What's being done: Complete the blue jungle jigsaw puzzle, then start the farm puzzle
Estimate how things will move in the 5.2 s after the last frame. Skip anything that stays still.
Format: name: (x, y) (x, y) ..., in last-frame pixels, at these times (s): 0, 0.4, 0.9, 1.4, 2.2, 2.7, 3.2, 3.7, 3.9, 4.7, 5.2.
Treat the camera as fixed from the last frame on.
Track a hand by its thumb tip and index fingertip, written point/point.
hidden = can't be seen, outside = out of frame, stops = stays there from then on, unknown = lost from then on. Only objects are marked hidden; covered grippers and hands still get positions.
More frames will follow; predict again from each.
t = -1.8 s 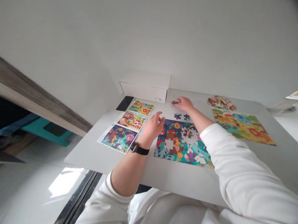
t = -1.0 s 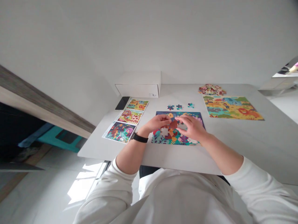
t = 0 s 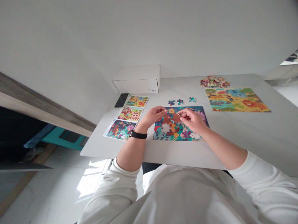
brown jigsaw piece: (176, 118) (175, 121) (173, 120) (171, 121) (165, 128) (165, 128) (165, 128) (165, 128) (164, 128) (166, 127) (168, 126)
left hand: (169, 112)/(166, 113) (175, 119)/(172, 120) (172, 117)/(169, 118) (171, 117)/(167, 119) (163, 122)/(160, 121) (162, 125)/(161, 120) (162, 125)/(161, 120) (162, 125)/(161, 121) (163, 127)/(162, 121) (163, 130)/(163, 120) (165, 132)/(168, 118)
right hand: (180, 118)/(178, 115) (179, 121)/(175, 117) (178, 124)/(176, 120) (177, 125)/(173, 123) (169, 131)/(166, 129) (170, 131)/(166, 130) (170, 132)/(166, 131) (170, 133)/(166, 131) (170, 133)/(166, 131) (174, 131)/(169, 128) (199, 123)/(196, 116)

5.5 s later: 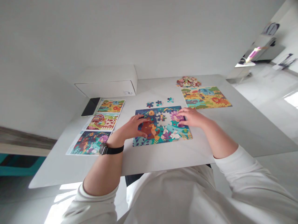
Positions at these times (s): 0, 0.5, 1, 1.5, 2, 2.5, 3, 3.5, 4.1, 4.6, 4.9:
dark blue jigsaw piece with orange stripes: (161, 118) (162, 117) (166, 115) (169, 110) (171, 109) (167, 114) (160, 116) stops
left hand: (147, 137)/(149, 121) (145, 121)/(146, 118) (145, 120)/(147, 117) (146, 120)/(147, 117) (144, 120)/(146, 115) (147, 121)/(148, 116) (149, 123)/(151, 118) (149, 124)/(151, 119) (148, 123)/(151, 119) (149, 124)/(151, 119) (150, 130)/(151, 120)
right hand: (179, 123)/(175, 117) (164, 121)/(163, 119) (166, 119)/(165, 116) (170, 114)/(168, 107) (171, 112)/(170, 106) (166, 116)/(163, 114) (163, 119)/(159, 118) (162, 119)/(158, 119) (168, 113)/(163, 111) (162, 119)/(159, 116) (164, 119)/(161, 118)

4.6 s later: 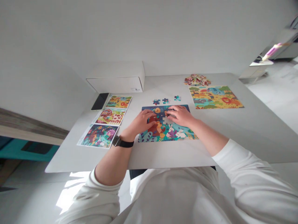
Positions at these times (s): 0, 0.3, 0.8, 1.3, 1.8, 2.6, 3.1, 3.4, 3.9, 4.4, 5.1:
turquoise and navy jigsaw piece: (177, 98) (177, 98) (177, 98) (177, 98) (177, 98) (178, 96) (180, 106) (173, 110) (173, 111) (173, 111) (173, 116)
left hand: (154, 122)/(157, 117) (156, 127)/(157, 117) (156, 129)/(157, 117) (152, 117)/(153, 112) (154, 118)/(154, 113) (153, 117)/(154, 113) (162, 107)/(163, 102) (171, 113)/(170, 113) (171, 115)/(169, 114) (171, 112)/(169, 112) (167, 120)/(170, 115)
right hand: (168, 116)/(165, 114) (170, 117)/(167, 116) (171, 118)/(167, 115) (187, 104)/(182, 101) (184, 100)/(182, 96) (179, 96)/(182, 95) (181, 105)/(181, 103) (175, 113)/(174, 111) (174, 113)/(174, 113) (175, 117)/(172, 113) (177, 117)/(175, 115)

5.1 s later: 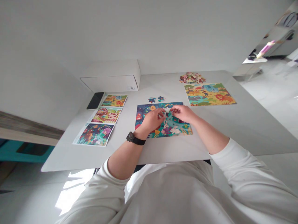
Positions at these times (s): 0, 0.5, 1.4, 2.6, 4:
blue and purple jigsaw piece: (152, 100) (152, 100) (152, 100) (152, 100) (169, 107)
left hand: (162, 118)/(165, 112) (165, 120)/(168, 117) (169, 124)/(173, 119) (140, 101)/(141, 97) (155, 107)/(155, 106)
right hand: (172, 114)/(170, 112) (171, 115)/(168, 113) (176, 111)/(172, 110) (173, 107)/(171, 106) (171, 108)/(176, 105)

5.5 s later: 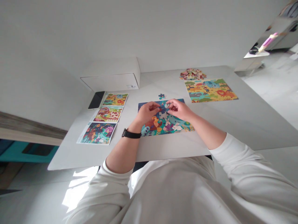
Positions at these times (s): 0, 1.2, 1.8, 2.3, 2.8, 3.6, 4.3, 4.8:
blue and purple jigsaw piece: (163, 106) (163, 107) (162, 111) (161, 114) (161, 114) (162, 115) (162, 115) (168, 105)
left hand: (160, 110)/(160, 108) (162, 110)/(158, 110) (157, 105)/(155, 107) (155, 107)/(156, 107) (156, 110)/(158, 108) (159, 117)/(160, 112) stops
right hand: (167, 113)/(166, 105) (167, 113)/(164, 106) (167, 113)/(163, 110) (167, 117)/(163, 116) (167, 118)/(163, 116) (167, 117)/(162, 115) (166, 115)/(163, 115) (170, 105)/(168, 106)

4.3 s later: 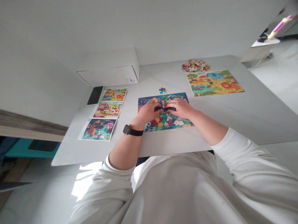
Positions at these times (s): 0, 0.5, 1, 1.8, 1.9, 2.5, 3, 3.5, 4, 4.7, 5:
blue and purple jigsaw piece: (163, 110) (169, 99) (173, 97) (171, 101) (171, 101) (171, 99) (171, 98) (178, 92) (162, 97) (163, 103) (164, 109)
left hand: (161, 110)/(161, 107) (159, 110)/(161, 108) (159, 112)/(161, 108) (159, 112)/(161, 108) (159, 112)/(161, 108) (159, 112)/(161, 108) (160, 106)/(161, 102) (159, 103)/(156, 102) (161, 103)/(155, 102) (161, 105)/(160, 106) (160, 109)/(161, 109)
right hand: (168, 110)/(164, 110) (171, 99)/(169, 101) (175, 95)/(175, 97) (172, 103)/(171, 103) (173, 103)/(171, 103) (171, 102)/(171, 100) (173, 102)/(172, 97) (177, 93)/(176, 90) (168, 106)/(166, 101) (168, 109)/(167, 106) (169, 113)/(165, 109)

